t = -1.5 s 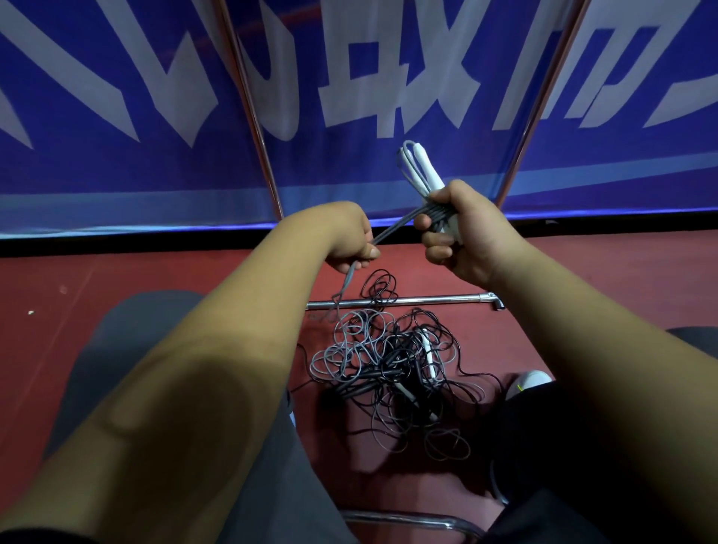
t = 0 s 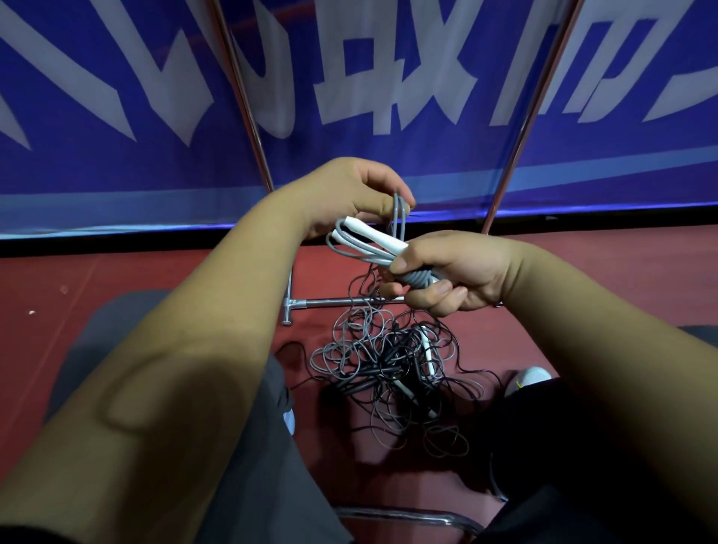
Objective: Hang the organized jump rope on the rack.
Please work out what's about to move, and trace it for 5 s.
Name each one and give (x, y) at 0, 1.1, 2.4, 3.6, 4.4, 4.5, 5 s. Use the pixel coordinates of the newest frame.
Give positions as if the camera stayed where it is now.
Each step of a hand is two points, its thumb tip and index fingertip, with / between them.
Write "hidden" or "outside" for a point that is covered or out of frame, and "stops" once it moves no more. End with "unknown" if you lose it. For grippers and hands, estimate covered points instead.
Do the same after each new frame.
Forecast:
gray jump rope with white handles: (406, 267) (432, 209) (437, 199) (434, 205) (414, 236) (411, 257) (415, 250)
left hand: (401, 215)/(403, 209) (394, 205)/(395, 208) (372, 229)/(373, 234) (376, 233)/(371, 240) (370, 219)/(381, 215) (381, 221)/(396, 216) (381, 202)/(397, 194)
right hand: (394, 276)/(396, 282) (435, 175)/(416, 212) (433, 182)/(424, 195) (427, 195)/(422, 201) (404, 227)/(398, 242) (397, 252)/(382, 269) (398, 241)/(404, 251)

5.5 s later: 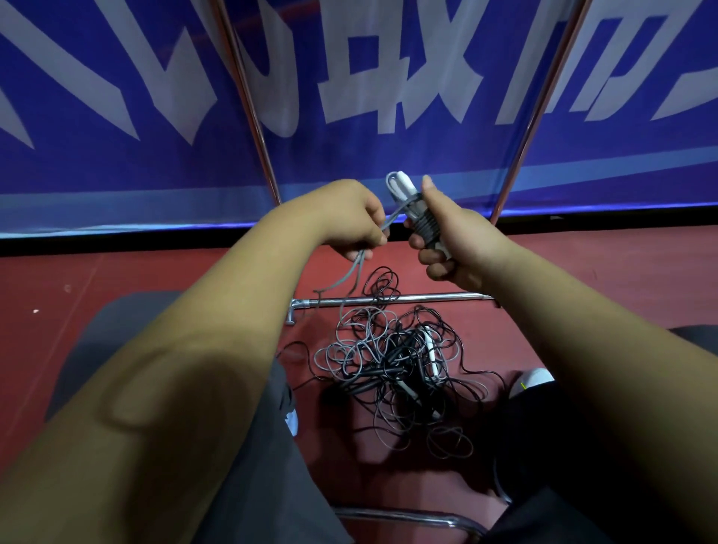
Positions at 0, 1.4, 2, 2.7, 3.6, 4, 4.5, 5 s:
gray jump rope with white handles: (422, 220) (419, 260) (425, 240) (439, 220) (442, 209) (433, 218) (417, 273) (418, 240)
left hand: (376, 243)/(377, 238) (392, 216)/(402, 211) (390, 207)/(408, 199) (397, 209)/(401, 223) (378, 240)/(388, 247) (382, 244)/(383, 248) (392, 227)/(407, 218) (379, 253)/(359, 250)
right hand: (422, 177)/(410, 222) (403, 242)/(374, 266) (407, 219)/(406, 233) (432, 191)/(420, 219) (434, 185)/(429, 213) (421, 198)/(413, 230) (396, 262)/(392, 287) (410, 206)/(403, 235)

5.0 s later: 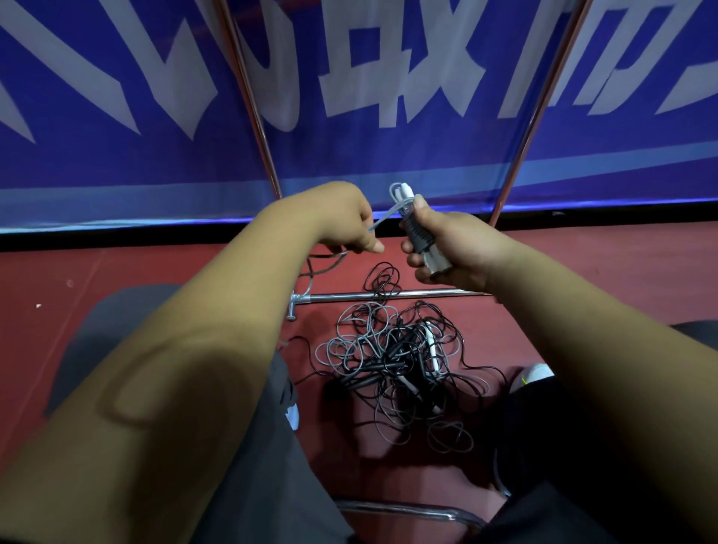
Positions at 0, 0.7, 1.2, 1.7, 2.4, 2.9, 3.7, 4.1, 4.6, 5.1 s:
gray jump rope with white handles: (418, 233) (448, 209) (424, 229) (420, 269) (433, 232) (442, 224) (439, 220) (430, 247) (427, 264) (431, 235)
left hand: (380, 247)/(360, 244) (392, 226)/(408, 219) (381, 234)/(377, 235) (391, 223)/(408, 213) (394, 234)/(385, 247) (391, 248)/(396, 239) (383, 229)/(387, 228) (373, 236)/(384, 241) (397, 217)/(407, 206) (388, 223)/(381, 222)
right hand: (411, 199)/(403, 228) (446, 184)/(433, 207) (410, 199)/(398, 234) (392, 250)/(391, 277) (420, 194)/(412, 223) (428, 189)/(427, 216) (430, 190)/(417, 216) (410, 222)/(385, 256) (397, 244)/(391, 260) (415, 192)/(406, 223)

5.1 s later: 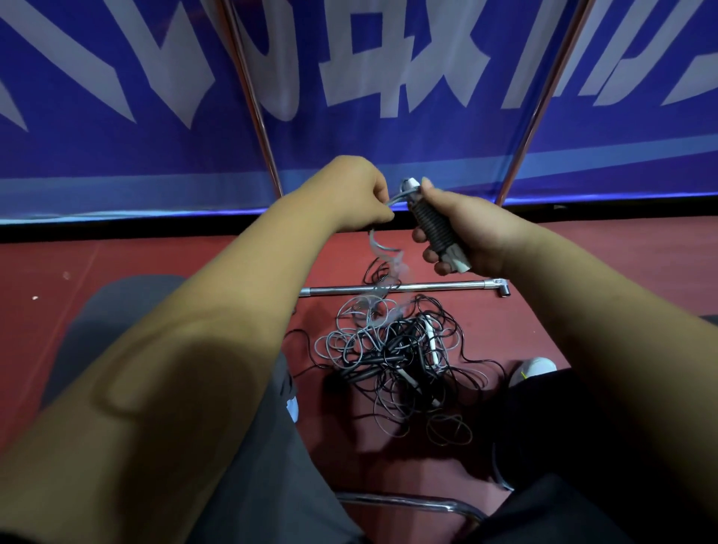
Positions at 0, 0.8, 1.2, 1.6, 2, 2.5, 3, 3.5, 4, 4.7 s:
gray jump rope with white handles: (434, 227) (437, 221) (441, 217) (451, 214) (446, 209) (435, 244) (434, 259) (443, 220) (448, 220) (432, 232)
left hand: (390, 214)/(383, 213) (390, 217)/(384, 223) (415, 215)/(394, 217) (416, 172)/(414, 193) (396, 200)/(393, 208) (386, 219)/(386, 228) (391, 210)/(399, 208) (419, 202)/(406, 223) (410, 212)/(417, 220) (389, 233)/(388, 237)
right hand: (418, 182)/(409, 214) (425, 180)/(417, 212) (431, 179)/(418, 205) (443, 174)/(427, 205) (439, 172)/(423, 201) (413, 216)/(380, 256) (400, 230)/(394, 249) (436, 180)/(416, 213) (436, 169)/(422, 217) (412, 194)/(408, 233)

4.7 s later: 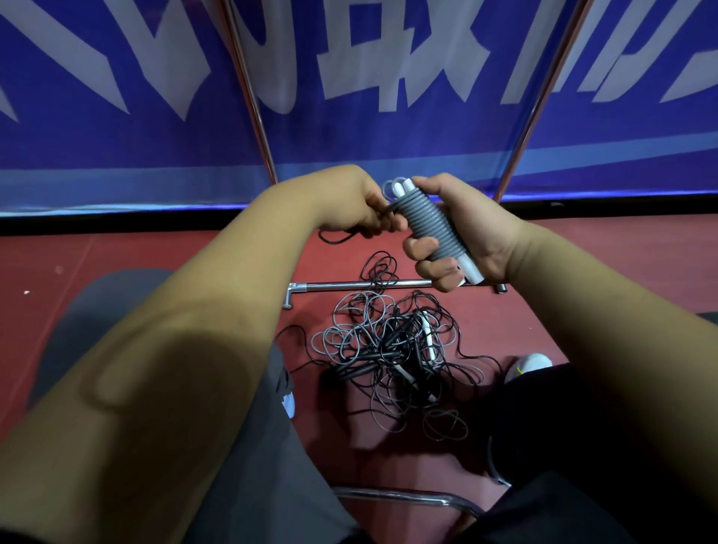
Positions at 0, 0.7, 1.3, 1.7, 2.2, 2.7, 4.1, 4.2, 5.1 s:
gray jump rope with white handles: (431, 227) (426, 266) (437, 235) (440, 221) (443, 217) (425, 228) (431, 222) stops
left hand: (387, 227)/(387, 232) (394, 223)/(401, 215) (395, 217)/(402, 216) (416, 210)/(409, 206) (406, 192)/(413, 182) (380, 197)/(382, 194) (388, 186)/(406, 170) (390, 184)/(405, 174) (399, 181)/(402, 170)
right hand: (411, 188)/(407, 227) (390, 233)/(392, 252) (419, 186)/(408, 220) (429, 172)/(419, 213) (438, 167)/(425, 208) (415, 179)/(406, 217) (421, 177)/(408, 208) stops

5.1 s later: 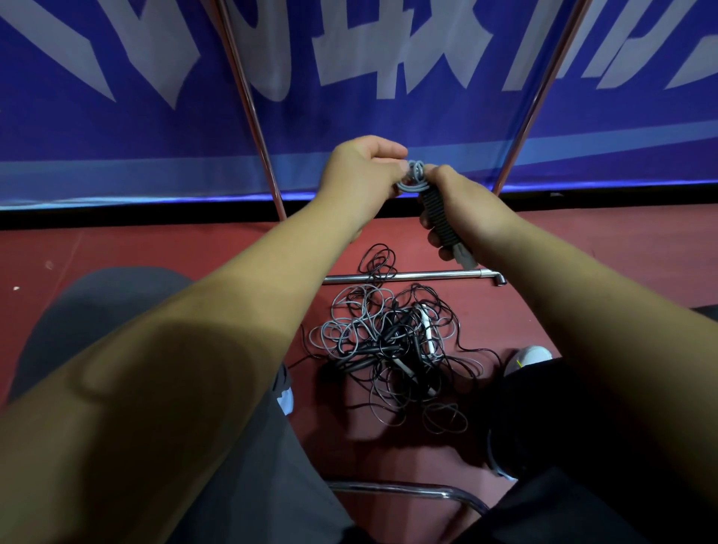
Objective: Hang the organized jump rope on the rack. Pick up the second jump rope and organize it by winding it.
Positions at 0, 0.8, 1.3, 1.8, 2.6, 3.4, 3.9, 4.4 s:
gray jump rope with white handles: (438, 215) (440, 222) (414, 225) (414, 223) (377, 95) outside outside outside
left hand: (400, 171)/(403, 160) (407, 188)/(413, 179) (376, 150)/(380, 149) (376, 154)/(375, 149) outside outside outside outside
right hand: (424, 168)/(413, 198) (428, 178)/(410, 210) (390, 190)/(406, 225) (383, 213)/(405, 227) outside outside outside outside

